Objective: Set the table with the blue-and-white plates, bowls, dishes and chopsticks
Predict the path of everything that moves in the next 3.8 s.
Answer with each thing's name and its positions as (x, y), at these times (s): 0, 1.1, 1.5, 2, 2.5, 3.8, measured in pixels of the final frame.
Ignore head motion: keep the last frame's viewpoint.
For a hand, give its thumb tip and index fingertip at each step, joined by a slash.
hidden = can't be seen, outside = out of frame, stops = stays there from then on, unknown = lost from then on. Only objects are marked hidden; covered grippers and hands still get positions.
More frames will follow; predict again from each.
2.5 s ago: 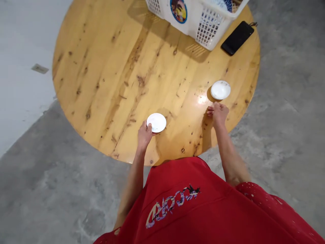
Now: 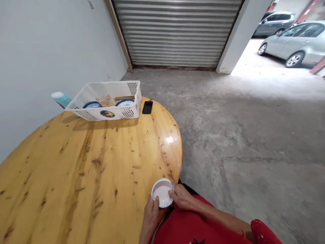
small white dish: (163, 192) (203, 129) (192, 111) (174, 97) (152, 84) (108, 95)
small white dish: (163, 195) (203, 132) (192, 113) (175, 98) (153, 86) (110, 96)
left hand: (159, 195)/(160, 194) (200, 130)/(198, 132) (188, 114)/(188, 117) (171, 99)/(171, 102) (152, 85)/(154, 89) (110, 95)/(109, 98)
right hand: (170, 191)/(169, 190) (206, 129)/(202, 131) (193, 110)/(194, 114) (175, 95)/(175, 99) (153, 84)/(153, 87) unknown

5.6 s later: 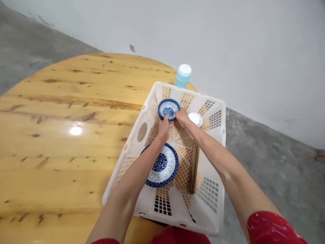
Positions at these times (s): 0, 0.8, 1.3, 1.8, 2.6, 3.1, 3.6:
left hand: (168, 114)/(168, 114) (175, 121)/(174, 126) (87, 186)/(91, 179) (89, 209)/(94, 201) (99, 211)/(102, 206) (96, 213)/(101, 204) (134, 177)/(133, 168)
right hand: (174, 113)/(173, 111) (202, 112)/(201, 112) unknown

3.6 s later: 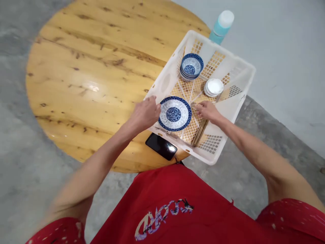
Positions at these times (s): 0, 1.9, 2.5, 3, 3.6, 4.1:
blue-and-white plate: (174, 114) (160, 115) (106, 183) (131, 220) (151, 240) outside
blue-and-white plate: hidden (162, 118) (107, 184) (132, 221) (152, 242) outside
stack of blue-and-white plates: (174, 115) (162, 118) (106, 185) (131, 222) (152, 243) outside
left hand: (158, 106)/(156, 103) (119, 108)/(130, 113) (79, 184)/(90, 179) (108, 218)/(114, 213) (128, 238)/(132, 230) outside
right hand: (193, 108)/(194, 112) (185, 120)/(187, 119) (123, 176)/(126, 168) (148, 218)/(149, 206) (167, 243)/(170, 229) outside/(96, 232)

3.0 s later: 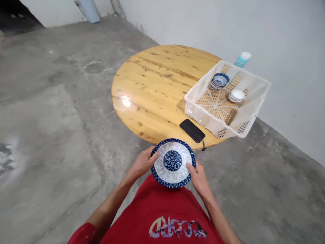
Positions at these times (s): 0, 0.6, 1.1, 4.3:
blue-and-white plate: (173, 162) (186, 189) (124, 169) (167, 74)
blue-and-white plate: (173, 164) (184, 194) (122, 172) (165, 73)
stack of blue-and-white plates: (173, 164) (185, 192) (124, 172) (165, 73)
left hand: (158, 153)/(159, 156) (169, 175)/(170, 176) (111, 157)/(108, 163) (164, 68)/(162, 71)
right hand: (187, 163)/(185, 161) (200, 196)/(200, 192) (139, 171)/(142, 167) (170, 81)/(170, 83)

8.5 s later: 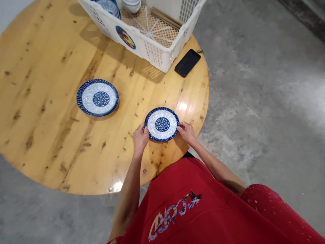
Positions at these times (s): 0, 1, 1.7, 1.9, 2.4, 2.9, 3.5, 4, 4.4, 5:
left hand: (147, 128)/(148, 131) (147, 139)/(149, 141) (156, 154)/(158, 155) (159, 153)/(160, 153) (165, 160)/(165, 158) (167, 174)/(168, 173) (180, 194)/(181, 191) (190, 223)/(189, 218) (182, 228)/(180, 219) outside
right hand: (177, 127)/(176, 127) (202, 121)/(202, 123) (197, 114)/(195, 115) (203, 116)/(200, 117) (212, 144)/(210, 142) (214, 159)/(213, 157) (223, 172)/(220, 168) (226, 182)/(223, 178) (225, 184)/(221, 177) (186, 209)/(185, 200)

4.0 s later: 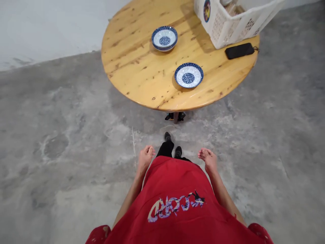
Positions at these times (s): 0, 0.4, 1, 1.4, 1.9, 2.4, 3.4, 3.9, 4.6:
blue-and-white plate: (165, 38) (165, 38) (165, 38) (165, 38) (165, 38) (163, 39) (162, 38) (134, 59) (133, 67)
left hand: (153, 146)/(154, 148) (147, 138)/(149, 140) (102, 132)/(108, 133) (99, 122)/(105, 123) (102, 86)/(107, 90) (116, 60)/(119, 65) (149, 33)/(150, 34) (124, 45)/(121, 48) (126, 57)/(123, 59)
right hand: (202, 149)/(202, 149) (200, 144)/(201, 145) (159, 132)/(162, 132) (153, 124)/(154, 124) (158, 68)/(158, 69) (168, 44)/(167, 49) (162, 41)/(165, 45) (135, 67)/(133, 69) (133, 76)/(130, 77)

